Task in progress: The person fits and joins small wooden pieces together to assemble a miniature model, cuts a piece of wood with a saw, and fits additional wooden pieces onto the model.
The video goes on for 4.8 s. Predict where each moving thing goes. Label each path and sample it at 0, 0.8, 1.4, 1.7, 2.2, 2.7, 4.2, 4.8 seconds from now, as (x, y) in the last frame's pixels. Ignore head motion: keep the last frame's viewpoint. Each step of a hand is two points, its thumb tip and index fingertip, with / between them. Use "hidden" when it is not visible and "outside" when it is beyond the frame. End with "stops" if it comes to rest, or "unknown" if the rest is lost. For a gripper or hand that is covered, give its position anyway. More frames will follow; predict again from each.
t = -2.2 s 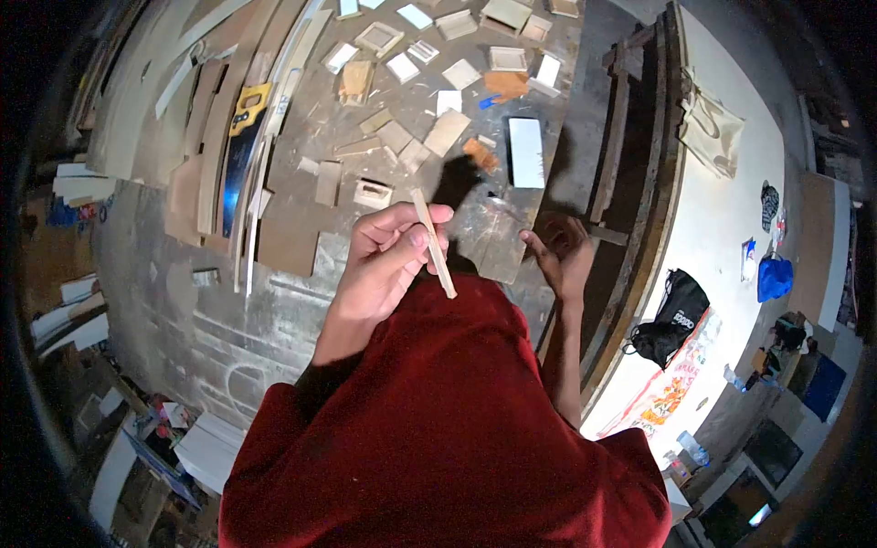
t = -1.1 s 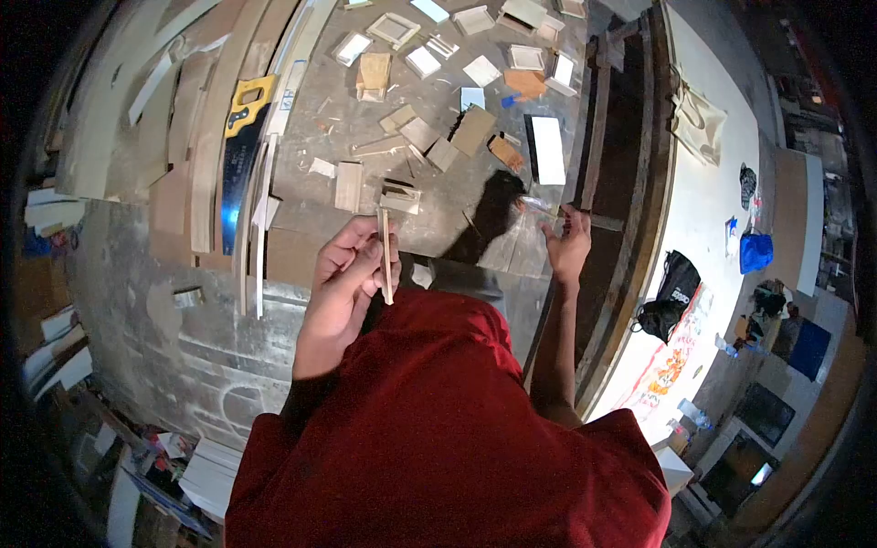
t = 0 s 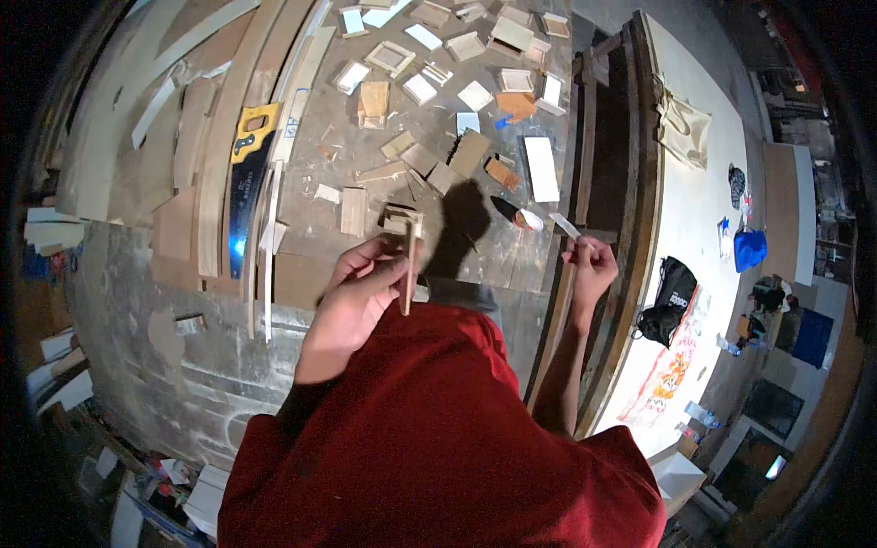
thin flat wooden panel: (410, 267) (465, 309) (477, 336) (482, 335) (484, 341) (476, 343) (468, 315) (463, 303)
white glue spreader strip: (566, 226) (548, 271) (537, 290) (545, 295) (547, 300) (549, 297) (524, 271) (526, 254)
left hand: (397, 261)/(407, 240) (458, 291)/(471, 282) (468, 320)/(487, 303) (474, 318)/(490, 303) (475, 325)/(494, 316) (472, 330)/(491, 328) (460, 303)/(470, 293) (451, 289)/(463, 279)
right hand: (586, 241)/(583, 241) (589, 315)/(569, 283) (567, 329)/(576, 303) (584, 329)/(596, 315) (579, 333)/(592, 314) (607, 316)/(585, 335) (580, 286)/(564, 298) (579, 261)/(562, 289)

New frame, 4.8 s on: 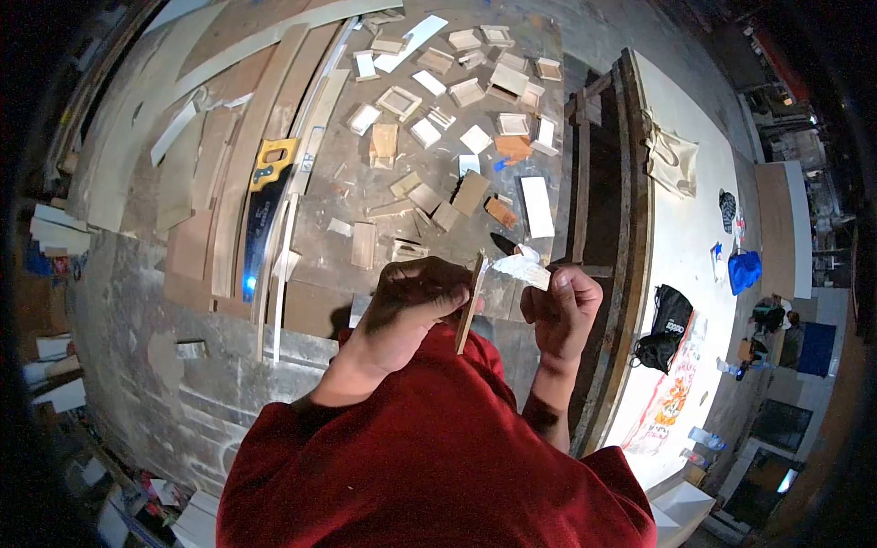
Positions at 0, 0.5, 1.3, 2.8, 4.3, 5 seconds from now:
thin flat wooden panel: (470, 303) (479, 295) (481, 295) (482, 317) (479, 339) (461, 345)
white glue spreader strip: (522, 271) (527, 274) (531, 296) (527, 314) (551, 320) (551, 314)
left hand: (460, 291)/(469, 284) (471, 282)/(478, 277) (470, 278)/(477, 273) (470, 306)/(476, 295) (471, 326)/(480, 316) (452, 336)/(456, 327)
right hand: (565, 269)/(553, 295) (570, 267)/(556, 297) (559, 311)/(558, 289) (551, 331)/(561, 308) (579, 318)/(567, 305) (587, 316)/(571, 312)

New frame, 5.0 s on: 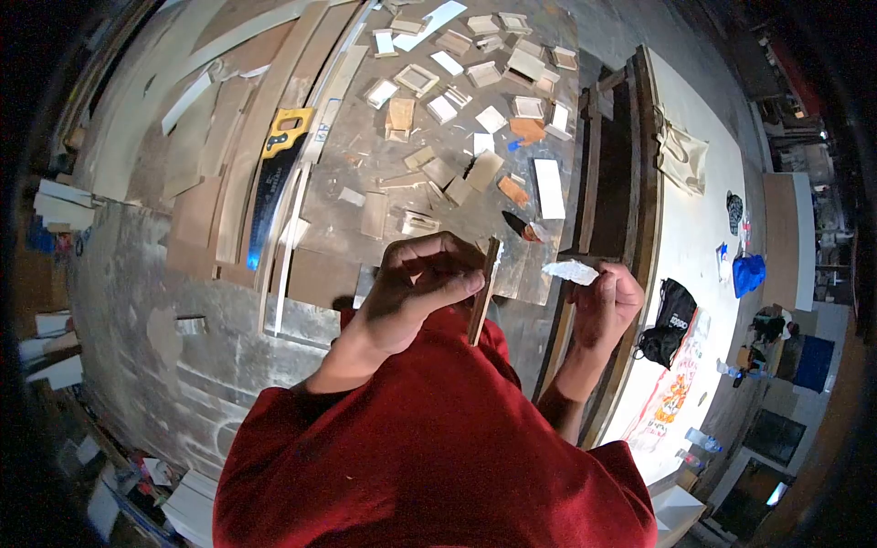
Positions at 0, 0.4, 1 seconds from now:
thin flat wooden panel: (484, 290) (498, 299) (507, 293)
white glue spreader strip: (571, 273) (554, 273) (537, 266)
left hand: (475, 280)/(478, 273) (491, 290)/(493, 281) (498, 283)/(507, 270)
right hand: (608, 275)/(591, 272) (596, 278)/(569, 270) (587, 275)/(565, 262)

